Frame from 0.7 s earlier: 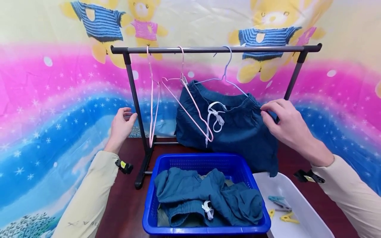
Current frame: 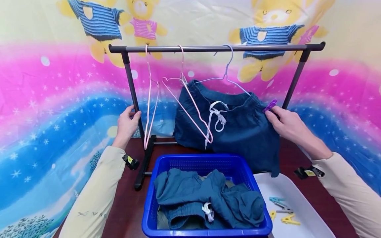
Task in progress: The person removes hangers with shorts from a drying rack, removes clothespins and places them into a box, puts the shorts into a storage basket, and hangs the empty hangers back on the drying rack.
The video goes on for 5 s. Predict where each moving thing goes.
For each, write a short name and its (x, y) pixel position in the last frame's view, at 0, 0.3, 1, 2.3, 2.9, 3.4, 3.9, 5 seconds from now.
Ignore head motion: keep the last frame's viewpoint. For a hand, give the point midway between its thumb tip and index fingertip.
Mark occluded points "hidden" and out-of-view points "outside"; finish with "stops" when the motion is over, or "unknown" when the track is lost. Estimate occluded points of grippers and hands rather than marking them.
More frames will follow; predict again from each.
dark teal drawstring shorts: (231, 128) (231, 127) (235, 122) hidden hidden (216, 155) (207, 159) (204, 164)
light blue wire hanger: (226, 79) (224, 79) (235, 67) hidden hidden (218, 122) (203, 132) (193, 136)
purple clothespin: (270, 106) (268, 106) (281, 98) hidden hidden (288, 147) (275, 148) (252, 133)
grey clothespin: (184, 80) (184, 80) (189, 69) hidden hidden (144, 122) (131, 137) (125, 168)
left hand: (139, 108) (138, 107) (139, 108) (138, 113) (136, 119) (135, 128) (136, 150) (139, 174)
right hand: (270, 116) (268, 114) (279, 107) unknown

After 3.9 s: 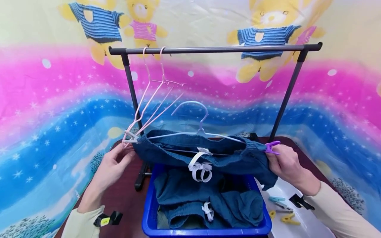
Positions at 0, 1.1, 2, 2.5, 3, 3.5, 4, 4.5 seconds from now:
dark teal drawstring shorts: (205, 159) (202, 164) (194, 171) (194, 176) stops
light blue wire hanger: (201, 132) (191, 136) (206, 156) (205, 154) (202, 148) (202, 151) (200, 151) (201, 155)
purple clothespin: (271, 147) (249, 132) (241, 157) (249, 160) (251, 163) (254, 159) (265, 165) (272, 181)
grey clothespin: (131, 138) (125, 168) (135, 169) (134, 168) (136, 164) (135, 163) (134, 166) (133, 167)
left hand: (136, 150) (139, 173) (141, 180) (140, 180) stops
right hand: (272, 156) (249, 137) (244, 149) (246, 161) (254, 167) (266, 165) (274, 170) (274, 183)

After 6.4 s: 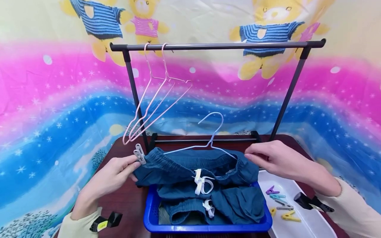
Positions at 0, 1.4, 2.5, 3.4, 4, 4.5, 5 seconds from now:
dark teal drawstring shorts: (197, 169) (187, 170) (187, 177) (193, 170) (198, 165) stops
light blue wire hanger: (210, 145) (226, 138) (231, 144) (229, 142) (226, 139) stops
grey clothespin: (140, 154) (153, 144) hidden (173, 140) (216, 156) (237, 163) (263, 173)
left hand: (141, 168) (156, 155) (159, 156) (158, 156) (157, 155) (154, 156) (154, 157)
right hand: (248, 160) (166, 147) (153, 151) (176, 150) (224, 159) (249, 166) (270, 174)

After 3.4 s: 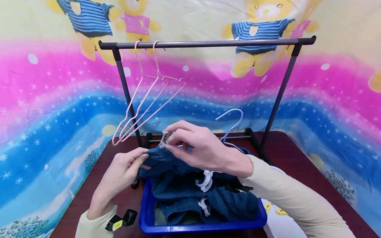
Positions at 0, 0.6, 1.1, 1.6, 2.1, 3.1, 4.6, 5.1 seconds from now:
dark teal drawstring shorts: (188, 169) (192, 165) (192, 164) (194, 164) (194, 164) (195, 163) (195, 164) (197, 166)
light blue wire hanger: (223, 141) (220, 137) (218, 138) (218, 138) (217, 138) (215, 138) (213, 139) (206, 138)
grey clothespin: (165, 140) (208, 155) (231, 161) (256, 170) (278, 202) (289, 226) stops
left hand: (152, 156) (150, 155) (147, 157) (147, 157) (147, 157) (147, 157) (146, 158) (149, 166)
right hand: (169, 151) (218, 158) (243, 164) (264, 171) (279, 197) (286, 205) (254, 163) (255, 156)

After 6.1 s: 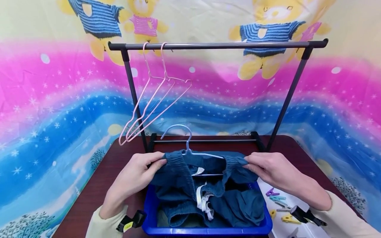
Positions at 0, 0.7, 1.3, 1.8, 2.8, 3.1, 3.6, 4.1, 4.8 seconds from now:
dark teal drawstring shorts: (202, 173) (202, 172) (200, 167) (201, 170) (208, 179) (208, 179) (208, 180) stops
light blue wire hanger: (188, 152) (179, 148) (165, 141) (173, 143) (179, 147) (183, 148) (188, 147) (217, 136) (270, 109)
left hand: (165, 167) (163, 160) (154, 155) (160, 158) (165, 163) (167, 164) (166, 168) (162, 173) (161, 190)
right hand: (247, 169) (249, 166) (267, 164) (266, 173) (261, 155) (250, 162) (261, 159) (295, 151) (356, 141)

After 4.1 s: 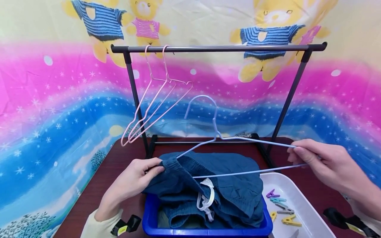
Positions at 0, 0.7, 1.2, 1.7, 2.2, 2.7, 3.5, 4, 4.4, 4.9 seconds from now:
dark teal drawstring shorts: (208, 182) (207, 184) (204, 186) (200, 187) stops
light blue wire hanger: (218, 137) (270, 111) (267, 104) (272, 91) (269, 80) (272, 71) (278, 65) (286, 62) (285, 65) (279, 68)
left hand: (163, 173) (162, 190) (162, 204) (154, 185) (148, 159) (140, 138) (134, 117) (136, 113) (138, 110) (140, 110)
right hand: (294, 152) (354, 143) (349, 139) (358, 127) (353, 119) (345, 105) (341, 95) (343, 92) (338, 95) (319, 102)

